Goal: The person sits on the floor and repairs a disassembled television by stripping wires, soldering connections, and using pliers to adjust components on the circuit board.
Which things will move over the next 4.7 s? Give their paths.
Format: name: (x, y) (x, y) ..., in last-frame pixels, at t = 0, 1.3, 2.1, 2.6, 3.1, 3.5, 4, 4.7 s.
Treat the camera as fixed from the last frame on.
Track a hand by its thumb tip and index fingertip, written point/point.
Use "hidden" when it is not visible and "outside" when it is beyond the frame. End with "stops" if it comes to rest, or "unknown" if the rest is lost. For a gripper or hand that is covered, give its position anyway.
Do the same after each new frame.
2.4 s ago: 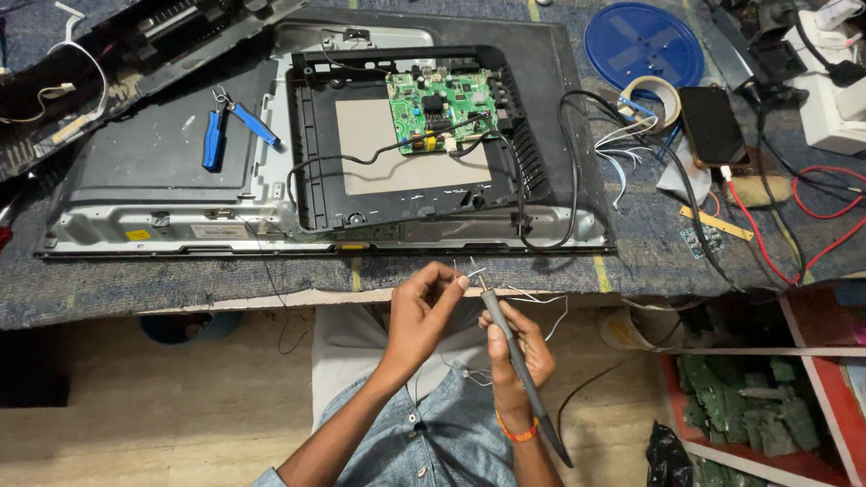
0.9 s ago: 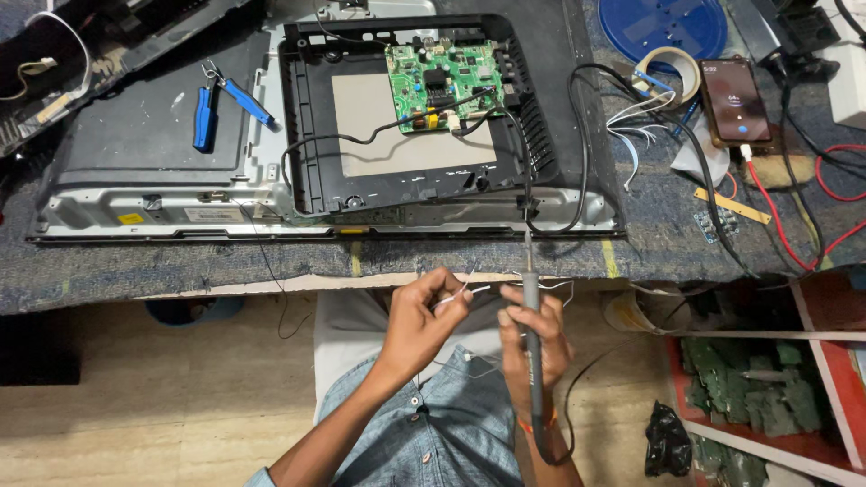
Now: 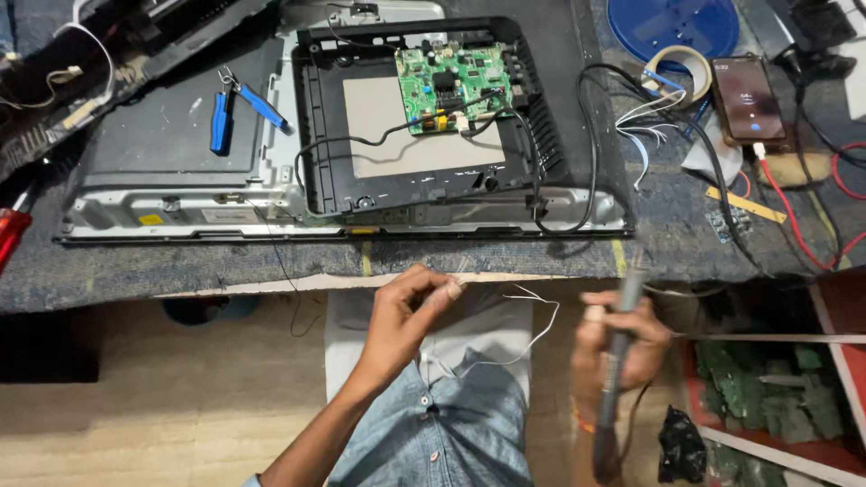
grey soldering iron: (618, 345) (527, 361) (530, 365) (521, 351) (529, 351) (521, 368) (650, 363) outside
thin white wire: (541, 333) (474, 367) (475, 366) (466, 327) (473, 329) (480, 348) (528, 337) (542, 337)
left hand: (452, 292)/(457, 287) (471, 286)/(460, 290) (466, 287)/(454, 292) (477, 330)/(464, 325) (481, 333)/(472, 333) (500, 353)/(482, 354) (443, 301)/(436, 311) (466, 267)/(460, 258)
right hand: (594, 315)/(617, 317) (503, 333)/(511, 315) (503, 331)/(510, 311) (489, 321)/(503, 318) (500, 328)/(515, 323) (502, 338)/(518, 339) (626, 335)/(649, 338) outside

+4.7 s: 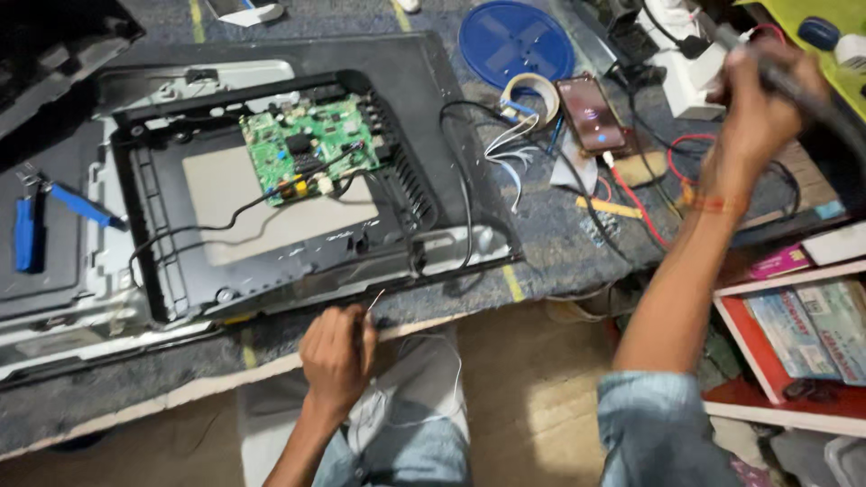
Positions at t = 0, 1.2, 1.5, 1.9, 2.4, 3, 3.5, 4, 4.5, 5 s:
grey soldering iron: (774, 76) outside hidden hidden hidden hidden hidden hidden hidden hidden
thin white wire: (457, 372) (462, 381) (461, 358) (433, 366) (352, 423) (389, 402) (373, 402) (398, 376) (399, 363) (375, 384)
long black TV speaker housing: (54, 61) (54, 61) (54, 61) (54, 61) (54, 61) (54, 61) (54, 61) (54, 61) outside (91, 242)
left hand: (369, 319)/(361, 311) (352, 377)/(343, 377) (367, 334)/(359, 328) (354, 298)/(350, 301) (307, 323)/(318, 314) (359, 403)/(343, 363) (326, 386)/(327, 379) outside outside outside
right hand: (738, 52)/(754, 56) outside outside/(665, 4) (587, 195)/(579, 199) (334, 316)/(323, 296) (390, 355)/(387, 341) (380, 361)/(378, 334) (409, 301)/(407, 299) (427, 299)/(429, 299) (384, 349)/(381, 351)

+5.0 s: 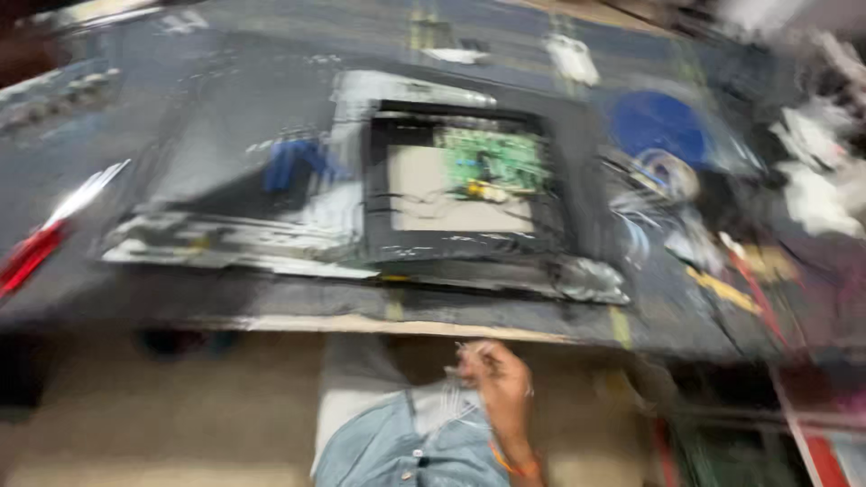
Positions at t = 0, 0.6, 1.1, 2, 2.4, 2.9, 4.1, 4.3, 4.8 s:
thin white wire: (453, 386) (568, 401) (734, 428) (589, 433) (534, 438) (541, 445) outside stops
long black TV speaker housing: (277, 202) (413, 307) (407, 351) (416, 321) stops
small white wire connector: hidden hidden (394, 351) hidden hidden hidden hidden hidden (439, 352)
left hand: (152, 107)/outside (261, 315)/(289, 239) (352, 396)/(391, 300) (415, 367)/(415, 285) (410, 381)/(388, 306) (372, 405)/(360, 383) (420, 416)/(400, 416) (423, 395)/(402, 395) (405, 359)/(401, 350)
right hand: (471, 357)/(466, 359) (678, 370)/(664, 349) (779, 426)/(762, 418) (656, 387)/(646, 389) (565, 421)/(563, 420) (366, 438)/(371, 435) (499, 408)/(500, 399) (469, 376)/(480, 354) (415, 335)/(411, 326)

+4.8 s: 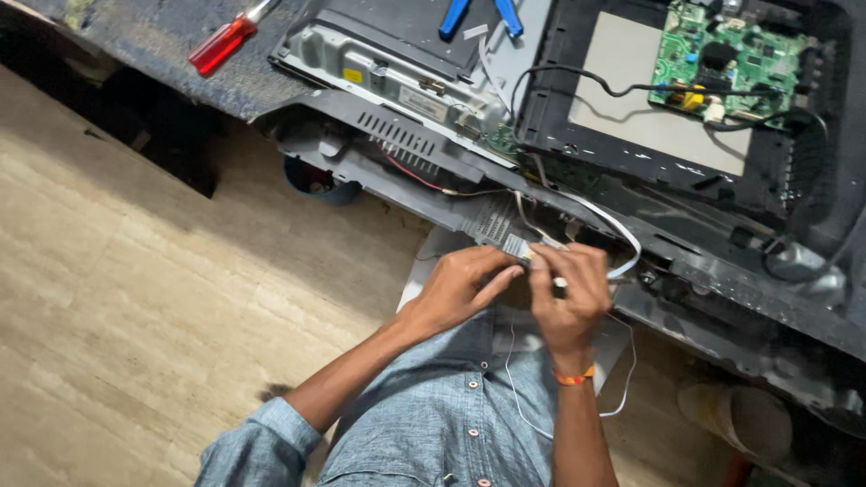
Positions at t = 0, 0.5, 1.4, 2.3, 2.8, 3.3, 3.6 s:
small white wire connector: (559, 283) (577, 269) (583, 262) hidden hidden hidden hidden
left hand: (515, 275)/(513, 265) (451, 194)/(446, 178) (437, 187)/(430, 180) (500, 273)/(498, 243) (537, 296)/(529, 254) (529, 282)/(520, 265) (523, 264)/(527, 229)
right hand: (536, 255)/(536, 243) (549, 244)/(551, 233) (569, 254)/(579, 240) outside unknown

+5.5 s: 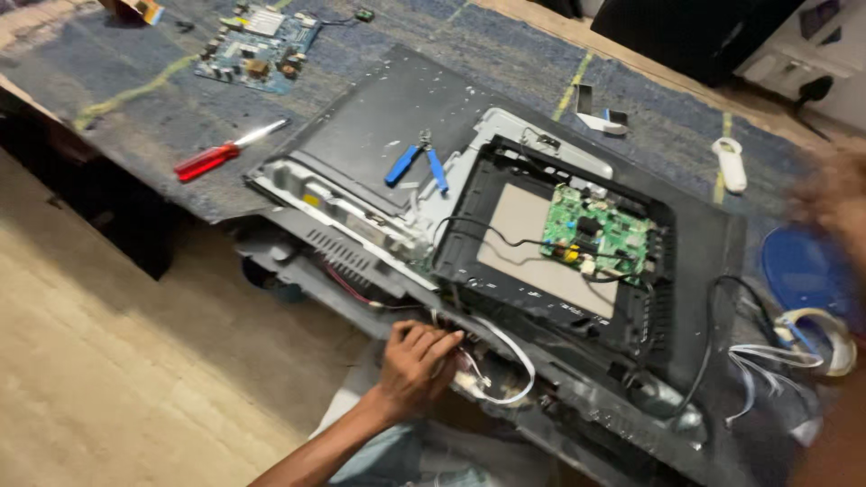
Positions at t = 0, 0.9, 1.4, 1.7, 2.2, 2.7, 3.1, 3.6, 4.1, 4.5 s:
blue-handled wire cutters: (419, 162) (428, 175) (608, 448) (515, 454) (477, 408) (476, 411) (471, 412) (467, 427) (483, 445) (498, 455)
small white wire connector: hidden hidden hidden hidden (477, 361) (478, 372) (472, 373) (310, 325) (166, 282) hidden
left hand: (456, 358)/(458, 332) (451, 382)/(464, 354) (450, 389)/(464, 368) (460, 381)/(470, 370) (454, 360)/(467, 351) (457, 372)/(469, 359) (456, 374)/(467, 360) (467, 393)/(467, 381) (204, 277)/(179, 264) (215, 276)/(210, 261)
right hand: (723, 165)/(728, 157) (413, 153)/(440, 145) (670, 482)/(619, 397) (503, 471)/(528, 427) (461, 405)/(481, 375) (463, 405)/(480, 381) (460, 406)/(475, 387) (452, 420)/(471, 396) (470, 428)/(485, 406) (487, 443)/(502, 426)

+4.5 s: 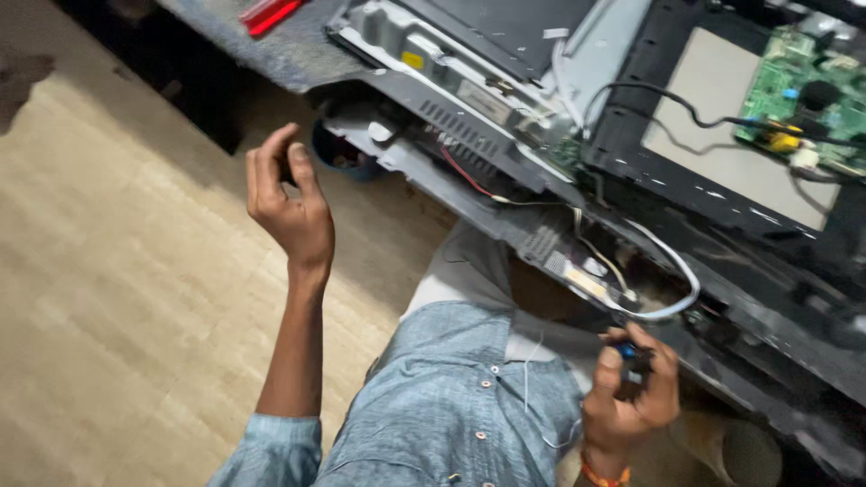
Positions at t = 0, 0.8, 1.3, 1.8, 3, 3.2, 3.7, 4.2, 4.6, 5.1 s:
blue-handled wire cutters: (631, 363) (692, 378) (670, 344) (666, 337) (658, 372) (667, 383) outside outside stops
small white wire connector: (631, 295) (631, 295) (642, 280) (637, 286) hidden hidden hidden hidden hidden hidden
left hand: (308, 153)/(300, 135) (601, 304)/(624, 278) (615, 282)/(628, 273) (613, 286)/(629, 275) (312, 169)/(274, 149) (358, 201)/(348, 194) (472, 289)/(464, 277) (515, 321)/(510, 308) (503, 322)/(499, 310) (561, 336)/(548, 313)
right hand: (614, 348)/(632, 332) (635, 372)/(649, 337) (612, 323)/(634, 298) (611, 320)/(626, 298) (643, 354)/(662, 335) (647, 370)/(668, 349) outside outside (632, 422)/(629, 411) (616, 361)/(633, 364)

